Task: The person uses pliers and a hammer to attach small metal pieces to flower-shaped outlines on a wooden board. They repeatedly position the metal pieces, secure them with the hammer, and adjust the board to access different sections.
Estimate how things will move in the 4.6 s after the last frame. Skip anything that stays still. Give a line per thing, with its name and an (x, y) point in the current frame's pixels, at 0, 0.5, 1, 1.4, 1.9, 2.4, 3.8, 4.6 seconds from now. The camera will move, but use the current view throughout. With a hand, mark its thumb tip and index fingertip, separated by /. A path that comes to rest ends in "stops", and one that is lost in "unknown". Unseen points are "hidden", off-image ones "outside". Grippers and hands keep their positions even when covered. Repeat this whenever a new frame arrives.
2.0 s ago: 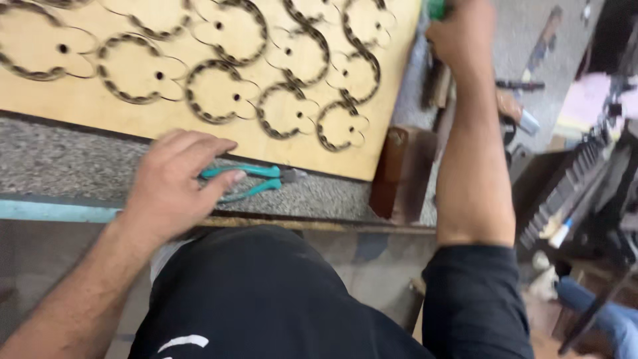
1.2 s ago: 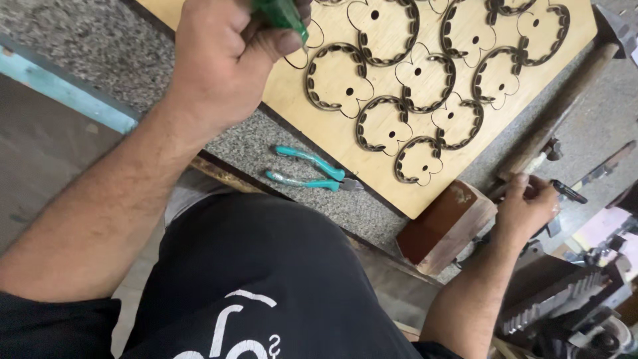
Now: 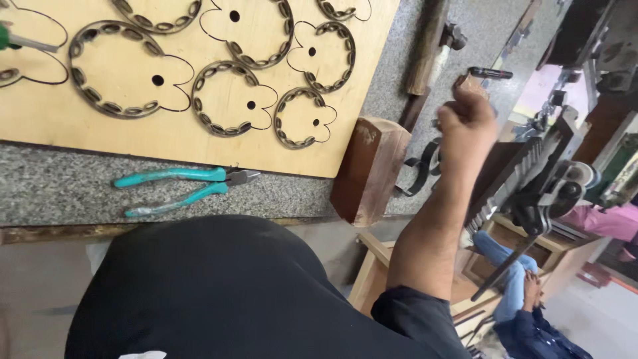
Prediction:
green-handled screwdriver: (8, 39) (95, 57) (103, 51) (105, 48) (122, 44) (129, 57) (141, 57) (51, 60)
hammer with white-taped handle: (435, 72) (505, 136) (387, 95) (374, 95) (346, 93) (358, 104) (423, 96) (331, 115)
left hand: (145, 66)/(149, 51) (89, 64)/(102, 56) (101, 58)/(102, 45) (101, 58)/(106, 49) (111, 56)/(112, 35) (112, 56)/(110, 18) (126, 67)/(137, 44) (13, 19)/(27, 42)
right hand: (439, 110)/(453, 94) (507, 147)/(494, 117) (369, 161)/(368, 138) (354, 162)/(355, 134) (341, 167)/(350, 113) (302, 173)/(290, 127) (388, 184)/(419, 135) (326, 178)/(340, 131)

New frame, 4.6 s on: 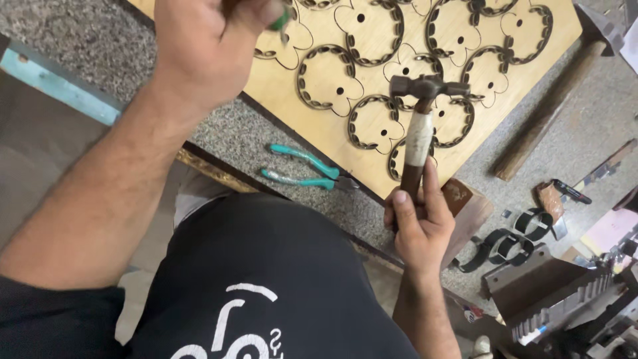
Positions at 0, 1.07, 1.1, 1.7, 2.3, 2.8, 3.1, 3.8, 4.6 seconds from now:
green-handled screwdriver: (279, 20) (284, 39) (284, 39) (290, 16) (282, 14) (284, 10) stops
hammer with white-taped handle: (418, 142) (511, 133) stops
teal-handled cutting pliers: (313, 171) (315, 181) (315, 181) (412, 122) (408, 40) (410, 24) (438, 45) (425, 40) outside
left hand: outside/(274, 3) (279, 56)/(282, 23) (281, 57)/(284, 23) (296, 34)/outside (291, 32)/outside (291, 29)/outside (286, 28)/outside (287, 24)/outside (292, 25)/outside
right hand: (400, 192)/(426, 156) (313, 210)/(311, 188) (309, 208)/(310, 186) (419, 152)/(436, 151) (381, 87)/(423, 78) (409, 55)/(449, 43) (438, 86)/(474, 78) (413, 83)/(447, 82) (408, 25)/(441, 26)

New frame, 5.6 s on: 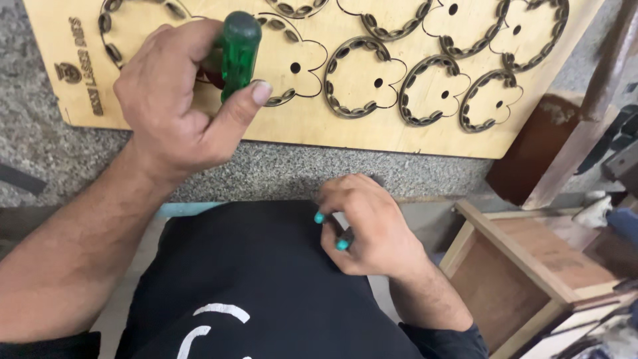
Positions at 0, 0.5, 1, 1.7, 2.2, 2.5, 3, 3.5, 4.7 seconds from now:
green-handled screwdriver: (238, 60) (235, 75) (241, 75) (245, 71) (231, 66) (230, 63) (226, 63) (226, 59) (222, 66)
teal-handled cutting pliers: (337, 221) (348, 211) (446, 170) (393, 104) (362, 122) (435, 111) (396, 102) (375, 100) (414, 116)
left hand: (255, 88)/(222, 44) (250, 87)/(225, 49) (254, 88)/(231, 61) (253, 90)/(228, 51) (238, 90)/(209, 33) (235, 88)/(208, 37) (234, 86)/(201, 29) (233, 86)/(199, 35) (228, 86)/(207, 46)
right hand: (335, 219)/(336, 209) (349, 216)/(356, 213) (455, 184)/(500, 188) (401, 128)/(451, 107) (371, 131)/(409, 145) (444, 140)/(505, 116) (403, 132)/(455, 110) (388, 112)/(424, 117) (420, 144)/(472, 119)

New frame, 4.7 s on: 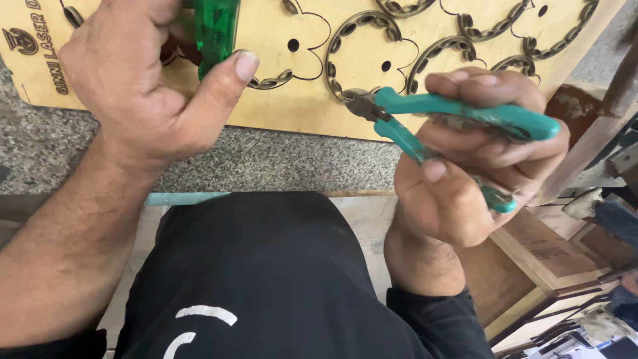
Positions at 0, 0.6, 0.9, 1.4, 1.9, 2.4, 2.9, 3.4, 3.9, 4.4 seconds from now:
green-handled screwdriver: (216, 36) (233, 42) (240, 43) (234, 45) (209, 46) (192, 27) outside (343, 140) (603, 103) (626, 59)
teal-handled cutting pliers: (439, 125) (424, 129) (413, 131) (480, 125) (478, 142) (459, 185) (326, 166) (329, 153) stops
wooden board with flower-shaped outlines: (319, 50) (319, 50) (319, 50) (319, 50) (319, 50) (319, 50) (319, 50) (319, 50) (319, 50) (399, 3)
left hand: (222, 61)/(199, 10) (227, 68)/(201, 25) (229, 71)/(203, 23) (225, 66)/(193, 6) (232, 63)/(209, 12) (223, 53)/(195, 2) (258, 67)/(244, 3) (395, 249)/(406, 212) (295, 179)/(285, 154) (147, 91)/outside
right hand: (439, 157)/(505, 136) (417, 144)/(470, 149) (416, 136)/(439, 144) (488, 147)/(551, 98) (484, 165)/(545, 132) (478, 195)/(498, 192) (317, 208)/(320, 200) (375, 233)/(404, 200) (597, 174)/(614, 160) (589, 205)/(603, 206)

